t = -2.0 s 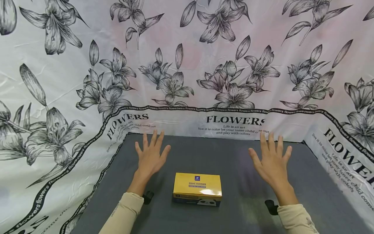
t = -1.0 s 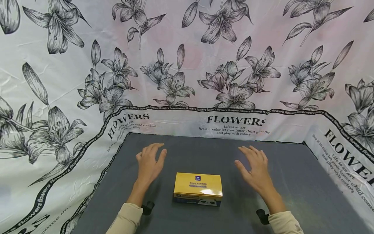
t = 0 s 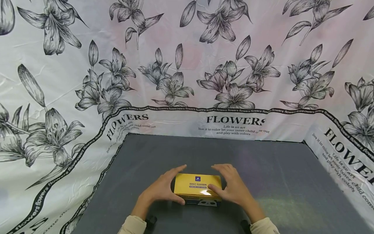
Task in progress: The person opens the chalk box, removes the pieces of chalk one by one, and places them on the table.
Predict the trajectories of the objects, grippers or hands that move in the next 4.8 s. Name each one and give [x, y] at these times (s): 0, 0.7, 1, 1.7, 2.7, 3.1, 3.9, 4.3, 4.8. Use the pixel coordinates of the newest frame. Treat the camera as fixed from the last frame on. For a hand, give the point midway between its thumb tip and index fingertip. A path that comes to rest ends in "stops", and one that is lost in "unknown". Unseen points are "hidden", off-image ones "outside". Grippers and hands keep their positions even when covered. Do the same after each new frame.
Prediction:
right hand: [211, 176] [203, 183] [204, 184] [203, 184] [207, 182] [208, 182] [207, 180] [209, 177] [215, 176]

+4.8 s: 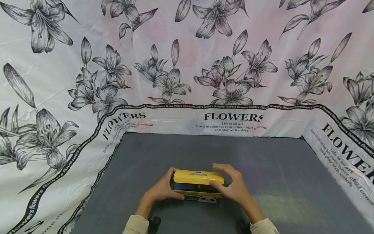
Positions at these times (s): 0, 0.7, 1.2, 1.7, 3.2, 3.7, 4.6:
right hand: [213, 174] [223, 186] [220, 173] [219, 165] [219, 164] [219, 163] [225, 164]

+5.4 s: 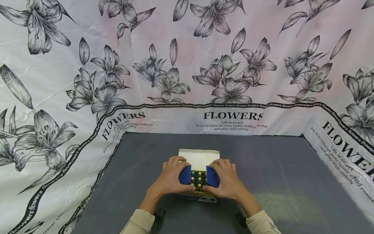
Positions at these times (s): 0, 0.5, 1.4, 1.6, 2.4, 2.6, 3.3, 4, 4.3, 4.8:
left hand: [196, 175] [184, 167] [173, 179] [175, 180] [177, 182] [177, 182] [174, 178] [189, 173] [186, 174] [182, 173]
right hand: [208, 175] [222, 170] [230, 182] [228, 183] [224, 182] [224, 182] [228, 175] [216, 177] [215, 178] [213, 179]

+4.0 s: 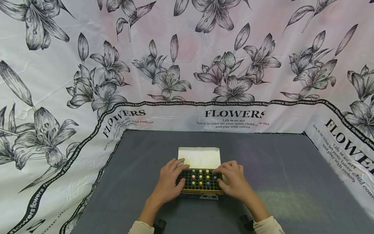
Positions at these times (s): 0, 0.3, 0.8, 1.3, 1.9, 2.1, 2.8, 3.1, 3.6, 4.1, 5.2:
light blue chalk stick: [215, 177] [215, 177] [215, 177] [215, 177] [215, 177] [215, 177] [209, 177] [209, 177] [208, 175] [209, 175] [219, 169]
left hand: [190, 171] [188, 172] [184, 171] [180, 172] [187, 175] [188, 176] [180, 176] stops
right hand: [218, 175] [217, 176] [214, 177] [210, 178] [210, 177] [210, 177] [210, 177] [210, 176] [210, 175] [210, 175] [222, 163]

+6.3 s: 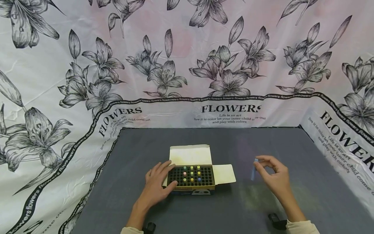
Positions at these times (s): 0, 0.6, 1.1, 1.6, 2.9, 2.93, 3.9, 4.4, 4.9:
light blue chalk stick: [254, 170] [248, 188] [247, 196] [248, 196] [246, 194] stops
right hand: [257, 162] [247, 178] [246, 185] [246, 186] [229, 164] [227, 164] [202, 177] stops

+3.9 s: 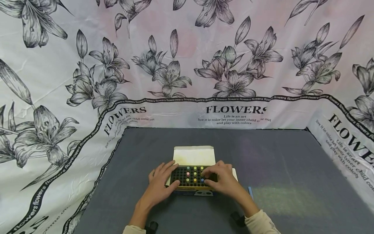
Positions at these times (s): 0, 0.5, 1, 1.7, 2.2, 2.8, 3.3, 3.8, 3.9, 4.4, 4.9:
darker blue chalk stick: [202, 181] [202, 180] [203, 181] [202, 178] [205, 176] [219, 170] [240, 170] [261, 177] [263, 179] [261, 194] [259, 199]
right hand: [205, 178] [204, 180] [205, 180] [205, 178] [207, 173] [224, 163] [244, 162] [264, 168] [265, 170] [260, 181] [257, 187]

